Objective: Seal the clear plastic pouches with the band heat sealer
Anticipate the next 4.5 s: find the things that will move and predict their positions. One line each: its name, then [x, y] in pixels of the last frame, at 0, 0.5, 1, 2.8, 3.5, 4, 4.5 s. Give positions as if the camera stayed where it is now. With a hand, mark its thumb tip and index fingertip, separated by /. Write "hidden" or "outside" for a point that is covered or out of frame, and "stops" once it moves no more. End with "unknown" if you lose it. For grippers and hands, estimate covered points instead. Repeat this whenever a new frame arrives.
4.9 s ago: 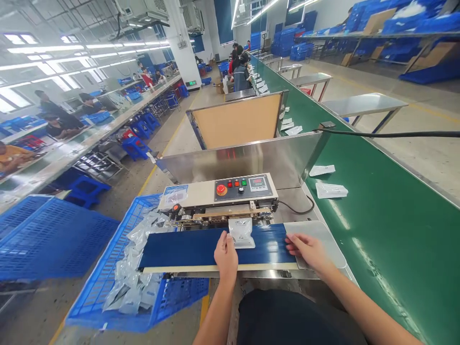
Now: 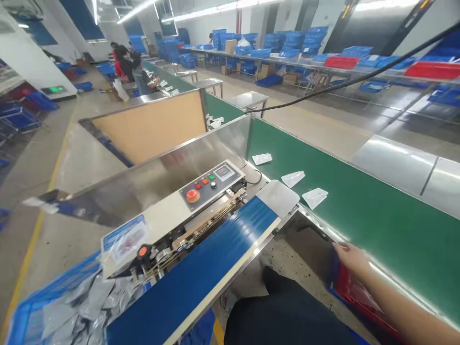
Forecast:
clear plastic pouch: [315, 197] hidden hidden [232, 227] [232, 227] [232, 227] hidden
clear plastic pouch: [293, 178] [293, 178] hidden [267, 208] [263, 204] [262, 206] [249, 214]

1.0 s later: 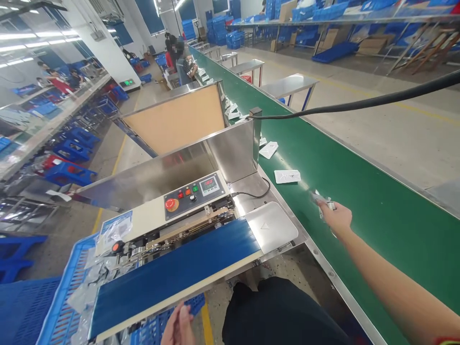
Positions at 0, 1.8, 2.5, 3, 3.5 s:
clear plastic pouch: hidden [237, 241] [248, 228] [249, 228] [231, 232]

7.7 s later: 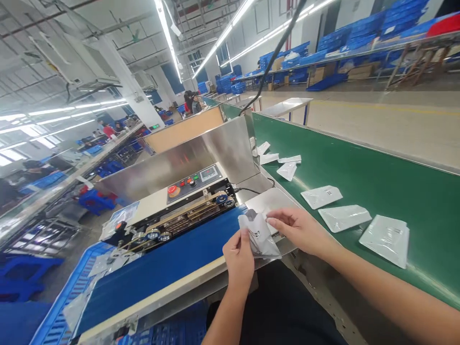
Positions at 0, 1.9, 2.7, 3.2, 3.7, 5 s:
clear plastic pouch: [259, 235] [160, 266] [160, 266] hidden hidden hidden
clear plastic pouch: [386, 240] hidden [250, 202] [217, 217] [190, 231] [190, 231]
clear plastic pouch: [344, 218] hidden hidden hidden outside [246, 199]
left hand: [248, 228]/[256, 239] [325, 269]/[320, 254] [243, 199]/[243, 205] [209, 213]/[211, 216] [221, 237]/[224, 237] [239, 199]/[237, 208]

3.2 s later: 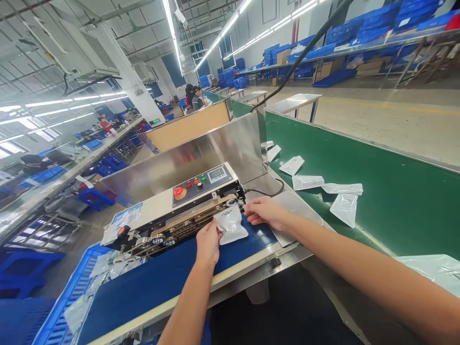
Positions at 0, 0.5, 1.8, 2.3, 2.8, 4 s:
clear plastic pouch: [231, 224] [201, 240] [201, 240] hidden hidden hidden
clear plastic pouch: hidden outside [260, 205] [232, 225] [196, 243] [196, 243]
clear plastic pouch: [435, 271] [435, 271] hidden hidden outside [244, 198]
left hand: [219, 217]/[220, 220] [235, 247]/[236, 245] [252, 204]/[249, 214] [221, 220]/[223, 226] [229, 253]/[230, 250] [247, 208]/[257, 217]
right hand: [246, 207]/[249, 210] outside [265, 196]/[274, 199] [246, 204]/[253, 211] outside [261, 200]/[265, 210]

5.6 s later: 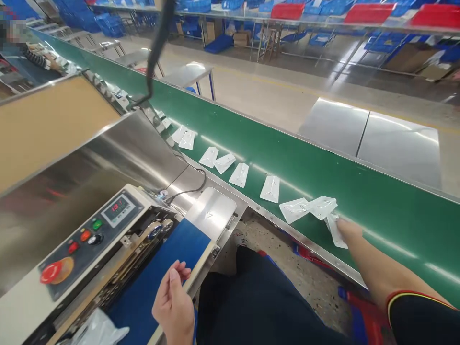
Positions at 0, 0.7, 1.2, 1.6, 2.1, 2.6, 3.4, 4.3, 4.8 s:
clear plastic pouch: [336, 230] [314, 222] [294, 214] [193, 273] [207, 237] [207, 238] [206, 240] [172, 258] [182, 239]
clear plastic pouch: [322, 206] [306, 208] [291, 209] [187, 266] [188, 246] [183, 244] [175, 239] [123, 306] [123, 306]
clear plastic pouch: [295, 209] [295, 209] [287, 200] [194, 236] [181, 236] [164, 252] outside outside hidden
left hand: [173, 267]/[176, 262] [190, 254]/[192, 250] [206, 246]/[210, 240] [187, 239]/[191, 231] [172, 231]/[184, 235] [152, 258]/[159, 255] [181, 232]/[192, 241] [185, 237]/[195, 231] [181, 229]/[194, 229]

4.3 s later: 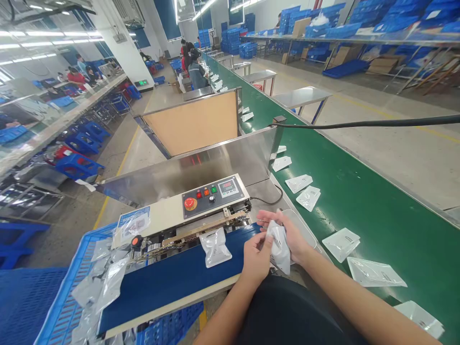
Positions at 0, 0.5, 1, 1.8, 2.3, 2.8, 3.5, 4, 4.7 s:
clear plastic pouch: [279, 246] [275, 237] [263, 227] [222, 235] hidden hidden hidden hidden hidden
clear plastic pouch: [420, 319] [420, 319] [420, 319] [420, 319] hidden outside [341, 267] [298, 239] [286, 253]
clear plastic pouch: [375, 273] [375, 273] [375, 273] [375, 273] [375, 273] outside [310, 265] [285, 242] [273, 249]
clear plastic pouch: [341, 243] [341, 243] [341, 243] [341, 243] [341, 243] outside [300, 253] [266, 229] [227, 242]
left hand: [273, 235]/[276, 236] [266, 226]/[270, 233] [254, 221]/[256, 225] [216, 242]/[215, 237] [288, 236]/[280, 234] [269, 239]/[263, 238] [300, 244]/[297, 246] [259, 223]/[257, 239] [246, 246]/[237, 235]
right hand: [276, 211]/[261, 215] [283, 228]/[281, 237] [272, 216]/[271, 225] [419, 312]/[406, 311] outside outside [309, 249]/[306, 252] [274, 223]/[280, 226] [263, 232]/[263, 231]

